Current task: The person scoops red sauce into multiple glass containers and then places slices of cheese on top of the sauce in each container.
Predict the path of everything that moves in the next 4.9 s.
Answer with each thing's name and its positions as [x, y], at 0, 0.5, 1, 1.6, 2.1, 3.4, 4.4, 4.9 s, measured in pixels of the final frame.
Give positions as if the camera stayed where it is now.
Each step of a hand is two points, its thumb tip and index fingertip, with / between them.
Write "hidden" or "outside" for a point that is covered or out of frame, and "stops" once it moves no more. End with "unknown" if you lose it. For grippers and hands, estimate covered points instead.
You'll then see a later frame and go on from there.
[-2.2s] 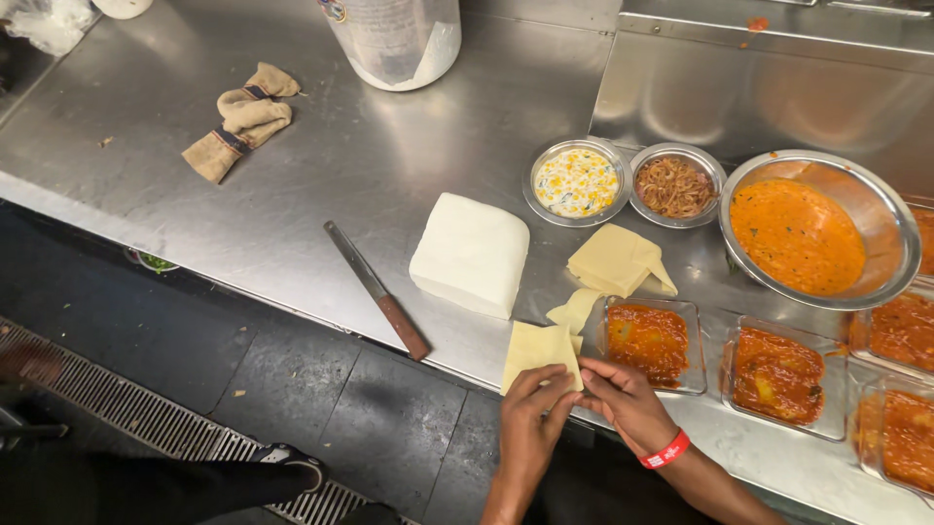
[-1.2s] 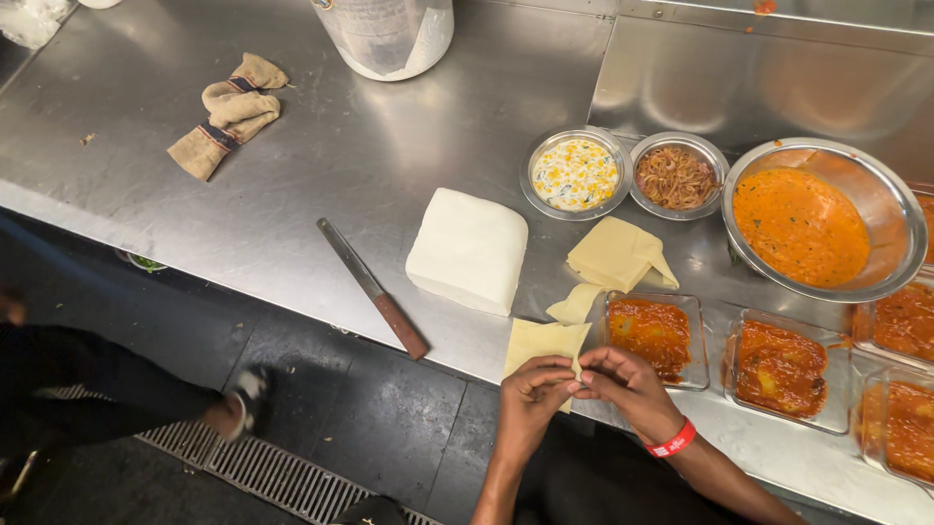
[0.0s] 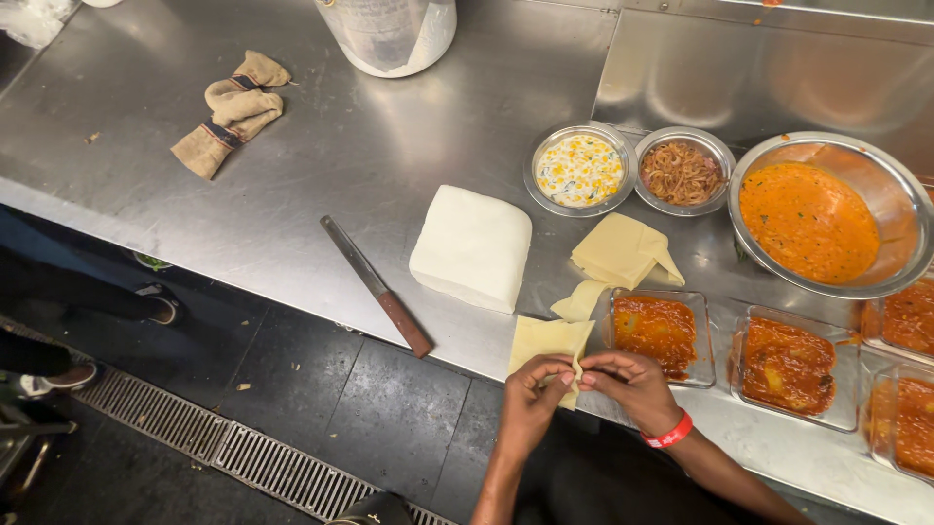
pale yellow torn slice: [578, 365] [578, 370] [591, 373] [583, 355] [613, 356] [592, 402] [637, 389] [621, 382]
narrow pale yellow slice: hidden hidden hidden [559, 358] [534, 362] [522, 366] stops
left hand: [571, 375]/[576, 372] [574, 371]/[579, 370] [577, 380]/[581, 375] [570, 367]/[557, 349] [506, 359]/[511, 353] [595, 390]/[596, 371] [612, 383]/[604, 377] [593, 369]/[590, 364]
right hand: [582, 372]/[575, 358] [582, 377]/[576, 363] [592, 380]/[594, 372] [576, 364]/[585, 349] [641, 348]/[639, 313] [620, 407]/[597, 386] [654, 386]/[646, 365] [640, 381]/[644, 361]

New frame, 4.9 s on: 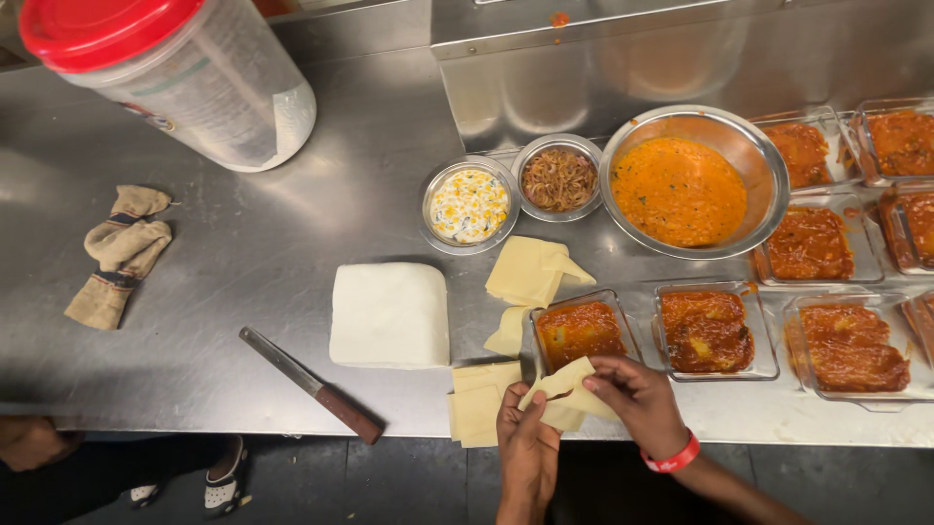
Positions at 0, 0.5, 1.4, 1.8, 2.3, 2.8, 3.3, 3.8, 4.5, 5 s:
pale yellow torn slice: [572, 394] [568, 400] [560, 408] [566, 408] [553, 422] [554, 424] [560, 413] [596, 360] [591, 347] [574, 342]
left hand: [540, 393]/[536, 388] [535, 393]/[547, 377] [524, 393]/[532, 377] [539, 400]/[541, 377] [532, 415]/[537, 396] [526, 416]/[533, 396] [535, 413]/[539, 392] [565, 347]/[559, 321] [555, 350]/[551, 315] [460, 390]/[447, 381]
right hand: [590, 385]/[589, 363] [586, 380]/[585, 362] [576, 379]/[572, 367] [582, 375]/[575, 375] [576, 387]/[570, 393] [572, 390]/[566, 387] [579, 386]/[567, 381] [612, 337]/[616, 329] [606, 331]/[612, 322] [585, 363]/[569, 346]

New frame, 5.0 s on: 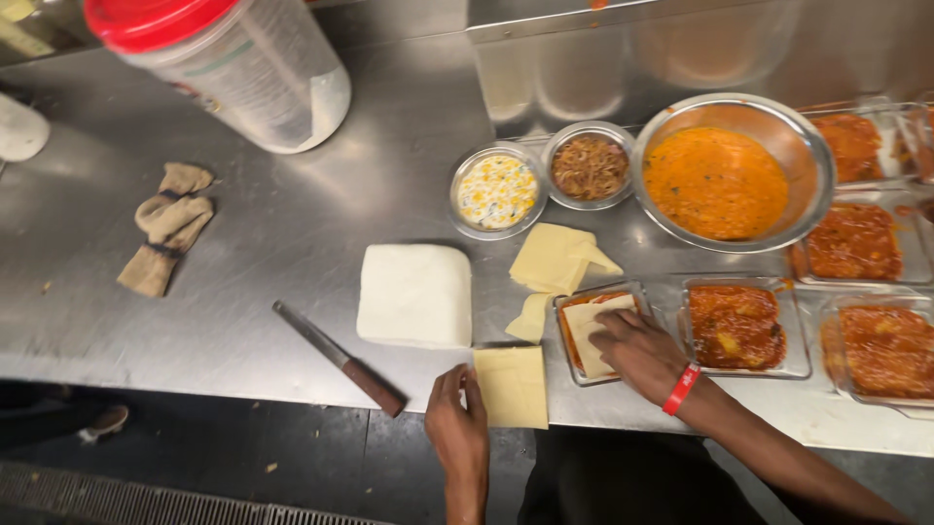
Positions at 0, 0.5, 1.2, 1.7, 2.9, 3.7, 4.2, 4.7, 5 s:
narrow pale yellow slice: [499, 394] [500, 390] [446, 388] stops
pale yellow rectangular slice: hidden hidden hidden hidden hidden [462, 385] [586, 362] [685, 353] [737, 350]
pale yellow rectangular slice: hidden hidden hidden hidden hidden [473, 402] [570, 371] [714, 376] [674, 358]
left hand: [479, 372]/[467, 363] [493, 391]/[473, 376] [466, 396]/[438, 382] [553, 418]/[525, 400] [512, 408]/[513, 405] [463, 396]/[467, 387] [559, 371]/[565, 377] [693, 381]/[707, 367] [661, 356]/[667, 352]
right hand: [606, 353]/[591, 336] [536, 372]/[531, 344] [542, 356]/[548, 351] [534, 353]/[532, 340] [543, 395]/[529, 382] [465, 382]/[465, 370] [586, 337]/[581, 335] [678, 326]/[674, 332] [734, 326]/[724, 329]

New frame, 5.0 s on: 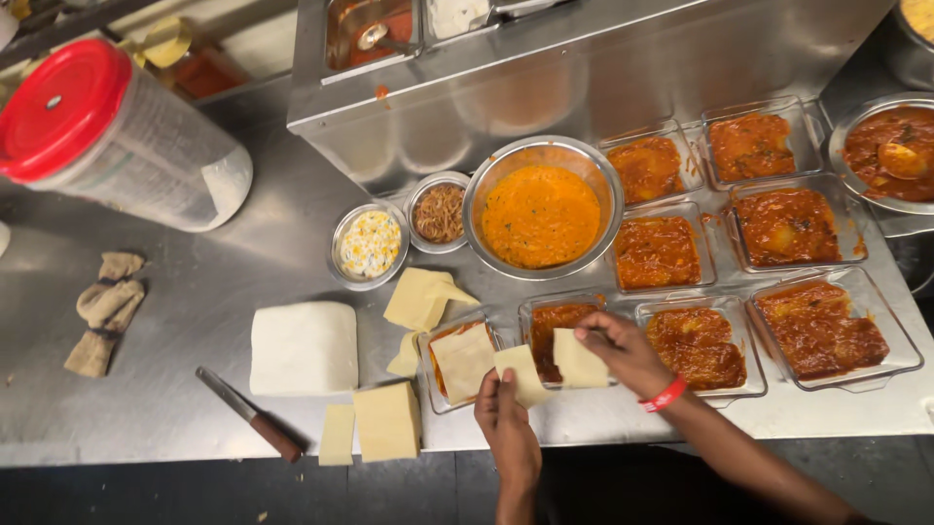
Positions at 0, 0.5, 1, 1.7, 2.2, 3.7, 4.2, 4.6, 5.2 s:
pale yellow rectangular slice: [581, 359] [605, 374] [610, 380] [607, 354] [602, 377] [577, 328] [575, 324] [581, 324] [566, 319]
pale yellow rectangular slice: [521, 375] [563, 373] [550, 361] [570, 357] [579, 371] [583, 363] stops
left hand: [509, 374]/[516, 370] [580, 383]/[567, 360] [559, 365]/[556, 356] [585, 370]/[571, 350] [598, 377]/[582, 359] [555, 334]/[553, 328] [567, 339]/[560, 338] [559, 342]/[559, 347] [559, 332]/[553, 334]
right hand: [574, 338]/[571, 341] [593, 354]/[582, 347] [598, 360]/[584, 354] [596, 335]/[583, 330] [596, 352]/[584, 347] [600, 338]/[604, 329] [598, 338]/[603, 328] [588, 374]/[580, 355] [546, 401]/[561, 383]

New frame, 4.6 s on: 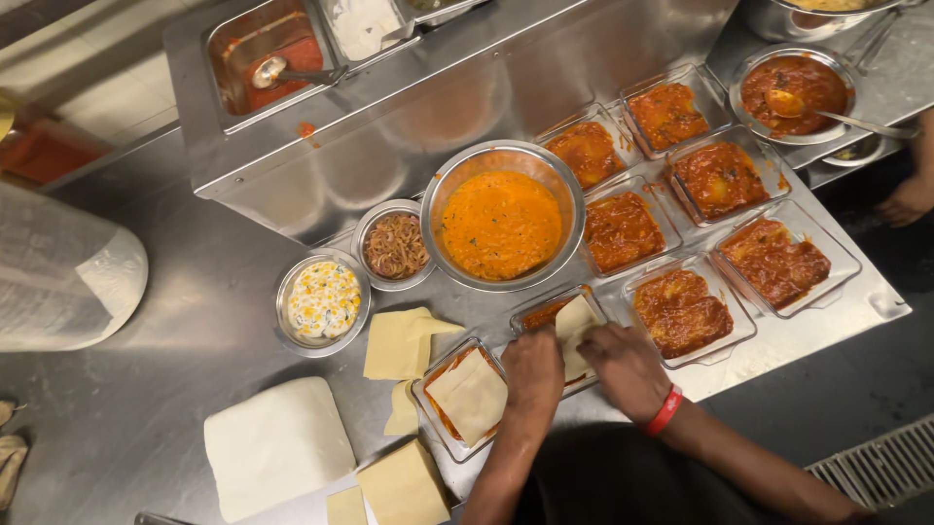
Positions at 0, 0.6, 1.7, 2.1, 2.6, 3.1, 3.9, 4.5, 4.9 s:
pale yellow rectangular slice: hidden hidden hidden hidden hidden hidden [428, 460] [517, 410] [608, 385]
pale yellow rectangular slice: hidden hidden hidden hidden hidden hidden hidden [519, 419] [608, 395]
left hand: [553, 341]/[554, 346] [549, 331]/[544, 335] [533, 346]/[524, 331] [441, 490]/outside [457, 490]/[410, 493] [422, 501]/[387, 501] [423, 472]/[417, 465] [493, 428]/[492, 400] [593, 388]/[590, 370]
right hand: [593, 364]/[579, 347] [562, 404]/[570, 381] [569, 364]/[554, 331] [500, 441]/[477, 422] [400, 450]/[377, 440] [389, 456]/[384, 453] [444, 453]/[426, 441] [525, 406]/[523, 404] [619, 366]/[617, 350]

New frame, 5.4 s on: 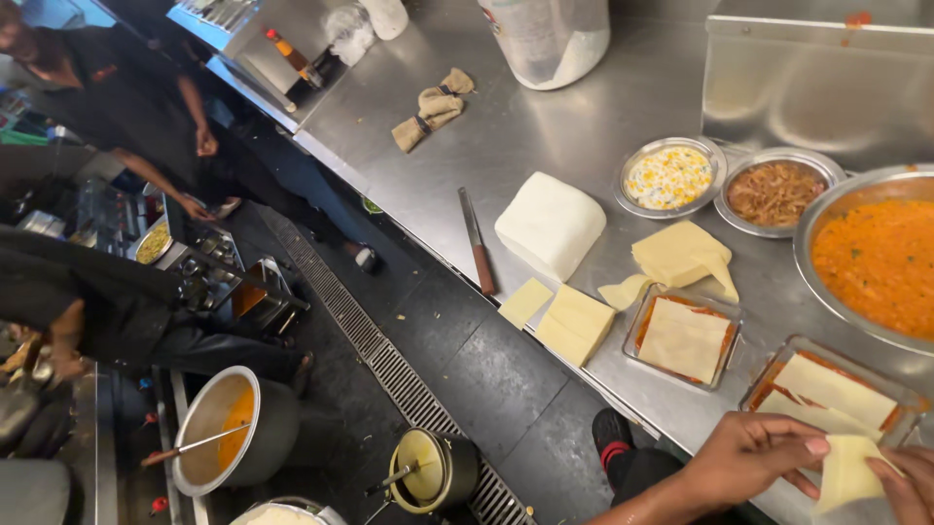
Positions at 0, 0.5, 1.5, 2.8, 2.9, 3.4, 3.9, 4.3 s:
pale yellow rectangular slice: [852, 471] [864, 487] outside outside outside outside outside outside
pale yellow rectangular slice: [843, 480] [844, 496] [863, 514] [892, 519] outside outside outside [808, 412]
left hand: [809, 446]/[820, 455] [829, 429]/[840, 434] [854, 467]/[860, 493] [883, 472]/[891, 500] [897, 482]/[900, 508] [933, 486]/[931, 509] outside [776, 384]/[784, 381]
right hand: [840, 430]/[848, 416] outside/[901, 504] outside outside outside outside outside [845, 451]/[845, 437]

